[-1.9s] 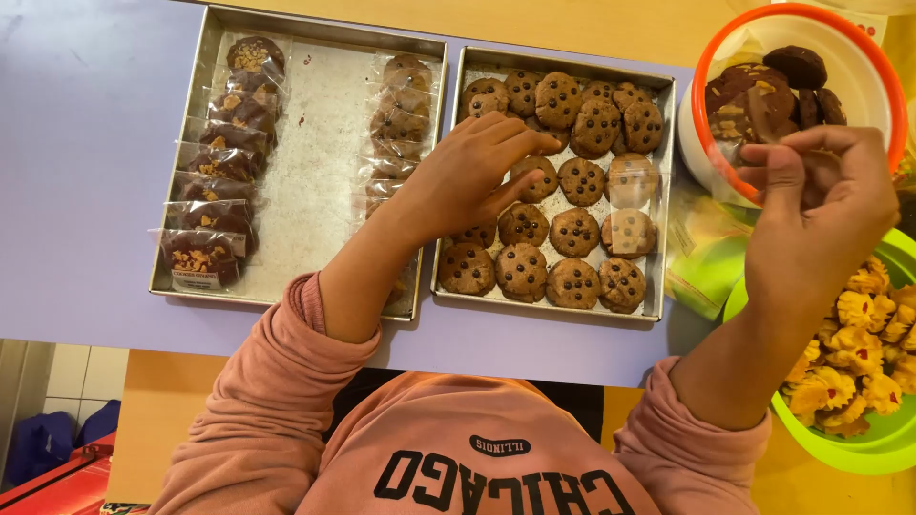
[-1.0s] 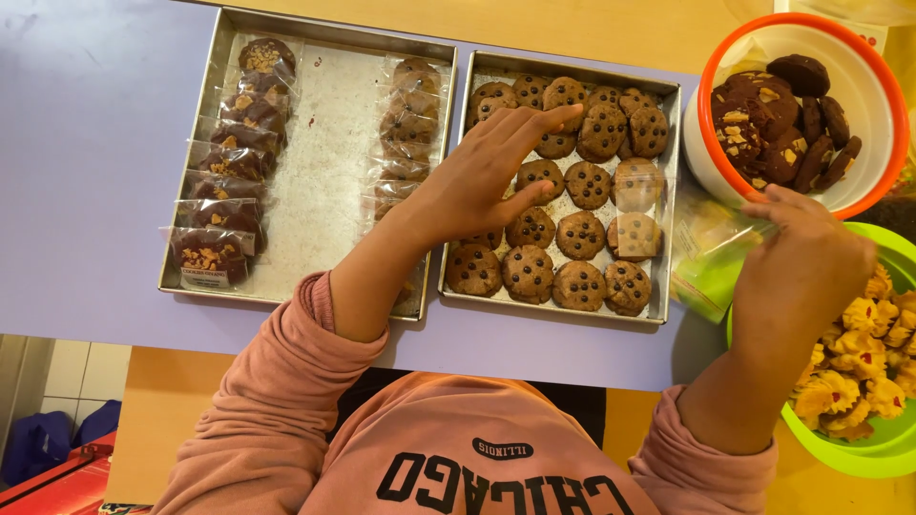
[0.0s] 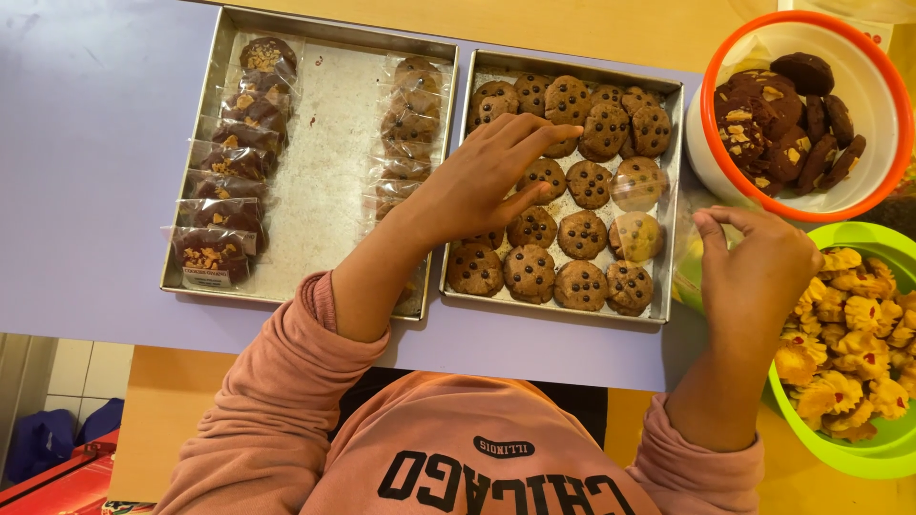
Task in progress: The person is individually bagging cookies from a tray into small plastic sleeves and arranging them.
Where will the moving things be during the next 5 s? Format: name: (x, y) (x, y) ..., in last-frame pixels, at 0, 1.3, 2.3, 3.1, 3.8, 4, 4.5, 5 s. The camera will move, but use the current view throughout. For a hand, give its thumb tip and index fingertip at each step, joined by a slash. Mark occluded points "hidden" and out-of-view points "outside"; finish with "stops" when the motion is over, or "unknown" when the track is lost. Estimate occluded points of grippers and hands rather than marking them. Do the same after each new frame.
clear plastic sleeve with label: (678, 233) (586, 126) (565, 127) (567, 155) (560, 138) (559, 139) (556, 162) (545, 165)
left hand: (547, 187)/(576, 133) (562, 142)/(578, 136) (546, 139)/(561, 141) (541, 160)/(560, 142) (543, 160)/(567, 147) (537, 161)/(564, 153) (544, 143)/(564, 142) (546, 132)/(574, 142)
right hand: (699, 213)/(708, 216) (618, 129)/(618, 137) (603, 163)/(586, 115) (581, 136)/(613, 128) (545, 153)/(569, 129) (545, 153)/(564, 139) (564, 153)/(564, 160) (535, 174)/(538, 166)

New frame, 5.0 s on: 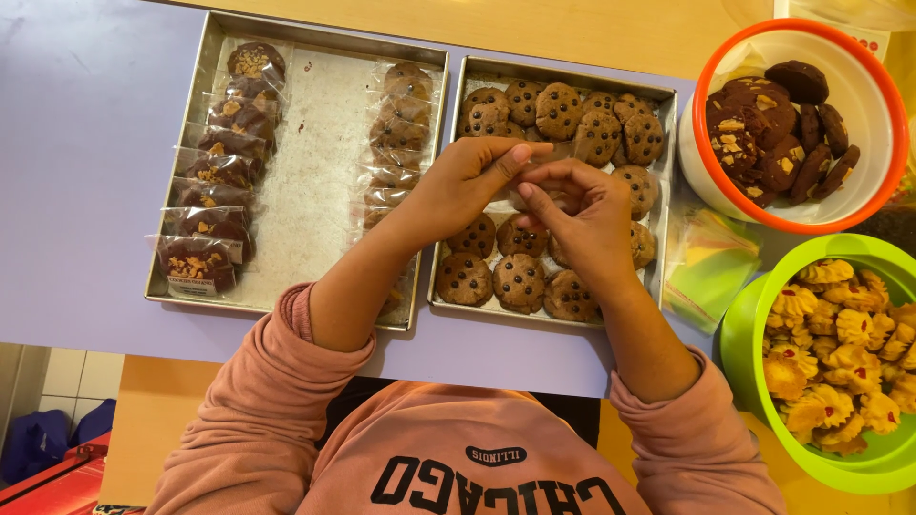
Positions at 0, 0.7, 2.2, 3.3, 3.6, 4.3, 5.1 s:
clear plastic sleeve with label: (530, 177) (521, 182) (544, 151) (545, 162) (542, 152) (540, 153) (541, 160)
left hand: (528, 145)/(558, 154) (527, 146)/(540, 188) (528, 161)/(554, 121) (528, 192)/(558, 122) (527, 186)/(554, 123) (535, 173)/(550, 147) (533, 170)/(538, 154)
right hand: (519, 186)/(523, 177) (528, 183)/(529, 176) (559, 183)/(543, 148) (551, 187)/(537, 164) (557, 174)/(551, 154) (549, 171)/(543, 170) (771, 97)/(784, 97)

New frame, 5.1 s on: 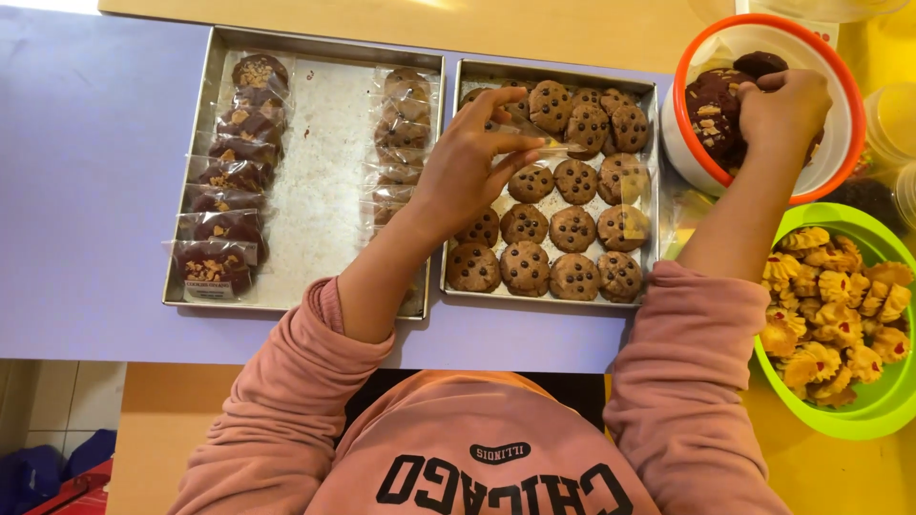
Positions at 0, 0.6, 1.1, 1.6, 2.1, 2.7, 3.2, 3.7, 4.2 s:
clear plastic sleeve with label: (544, 147) (544, 150) (536, 135) (533, 128) (532, 128) (533, 128) (531, 128) (538, 128) (539, 126)
dark chocolate cookie with nut topping: (737, 94) (770, 82) (671, 71) (614, 118) (627, 135) (637, 123) (626, 136) (619, 137) (618, 134)
left hand: (538, 157)/(541, 142) (537, 160)/(542, 144) (531, 147)/(543, 124) (528, 140)/(539, 117) (527, 140)/(540, 117) (526, 139)/(539, 116) (525, 137)/(538, 115) (532, 143)/(553, 118) (536, 142)/(557, 125)
right hand: (743, 85)/(755, 84) (791, 75)/(829, 56) (710, 78)/(673, 75) (631, 127)/(637, 104) (650, 147)/(662, 133) (652, 133)/(649, 123) (629, 133)/(643, 120) (629, 138)/(636, 129) (624, 135)/(638, 128)

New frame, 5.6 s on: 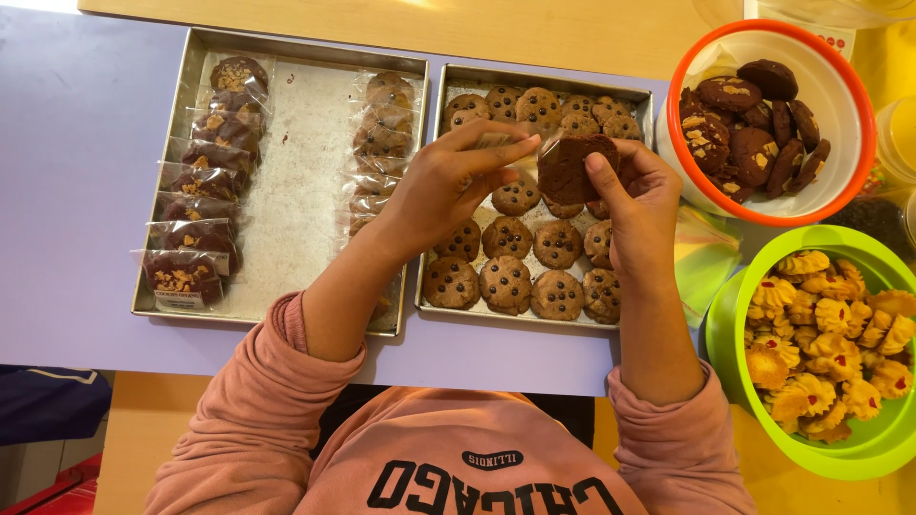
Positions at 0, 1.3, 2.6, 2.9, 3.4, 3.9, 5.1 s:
clear plastic sleeve with label: (527, 153) (518, 170) (519, 155) (517, 159) (516, 164) (513, 167) (507, 155)
dark chocolate cookie with nut topping: (577, 169) (549, 168) (546, 160) (542, 163) (538, 168) (538, 169) (533, 158)
left hand: (518, 169)/(543, 144) (527, 192)/(540, 122) (500, 153)/(518, 121) (497, 147)/(509, 133) (493, 142)/(519, 141) (511, 162)/(524, 137) (497, 153)/(508, 126)
right hand: (585, 160)/(589, 150) (564, 166)/(583, 144) (577, 164)/(586, 150) (571, 168)/(584, 155) (569, 172)/(571, 163) (576, 168)/(572, 154) (593, 168)/(594, 153)

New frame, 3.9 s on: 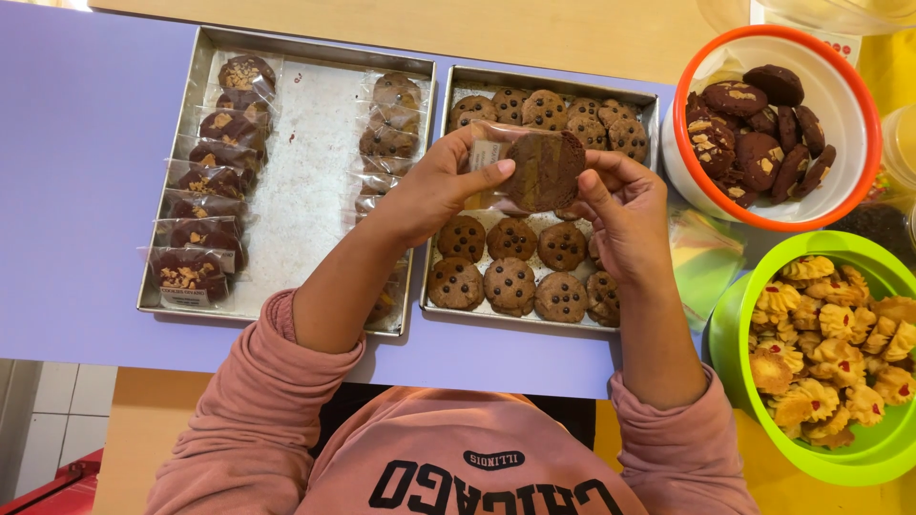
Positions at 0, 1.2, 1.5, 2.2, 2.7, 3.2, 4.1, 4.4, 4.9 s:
clear plastic sleeve with label: (520, 167) (513, 156) (513, 156) (517, 161) (521, 168) (526, 162) (531, 168) (548, 152) (547, 154)
dark chocolate cookie with nut topping: (544, 170) (539, 158) (536, 158) (536, 165) (538, 166) (542, 163) (548, 167) (563, 155) (561, 156)
left hand: (518, 162)/(531, 138) (503, 154)/(514, 126) (503, 154)/(511, 133) (514, 164)/(521, 132) (506, 151)/(526, 139) (489, 147)/(516, 125) (503, 153)/(514, 142) (521, 164)/(533, 148) (513, 159)/(530, 139)
right hand: (581, 169)/(578, 155) (599, 169)/(601, 154) (581, 168)/(592, 162) (557, 183)/(564, 182) (568, 176)/(568, 183) (571, 175)/(573, 177) (578, 173)/(578, 179) (595, 164)/(596, 175) (594, 171)/(595, 178)

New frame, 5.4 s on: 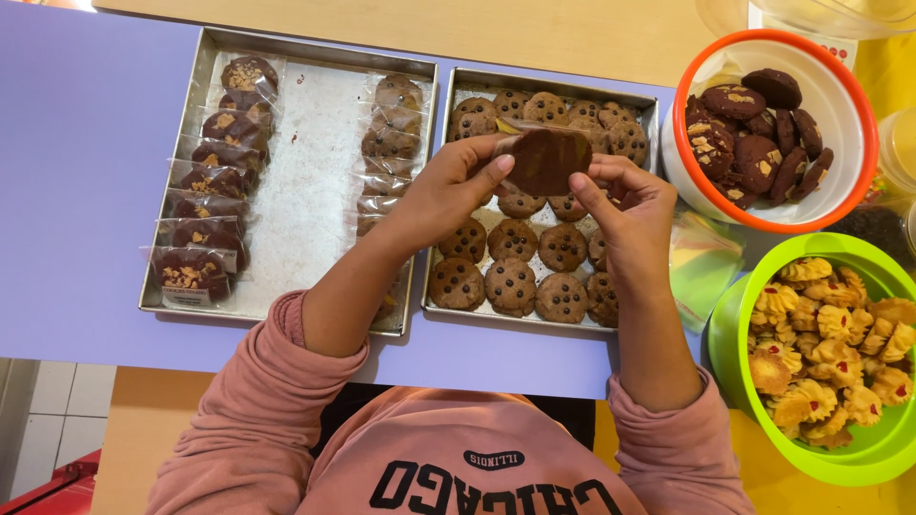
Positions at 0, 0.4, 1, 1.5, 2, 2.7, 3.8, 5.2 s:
left hand: (514, 152)/(537, 137) (498, 144)/(524, 136) (498, 144)/(501, 152) (505, 139)/(501, 153) (505, 127)/(522, 125) (502, 135)/(531, 130) (506, 135)/(532, 140) (513, 159)/(525, 117)
right hand: (572, 178)/(577, 173) (578, 177)/(583, 170) (577, 179)/(582, 181) (578, 181)/(582, 185) (573, 182)/(574, 184) (583, 179)/(578, 158) (585, 181)/(591, 159) (583, 171)/(583, 177)

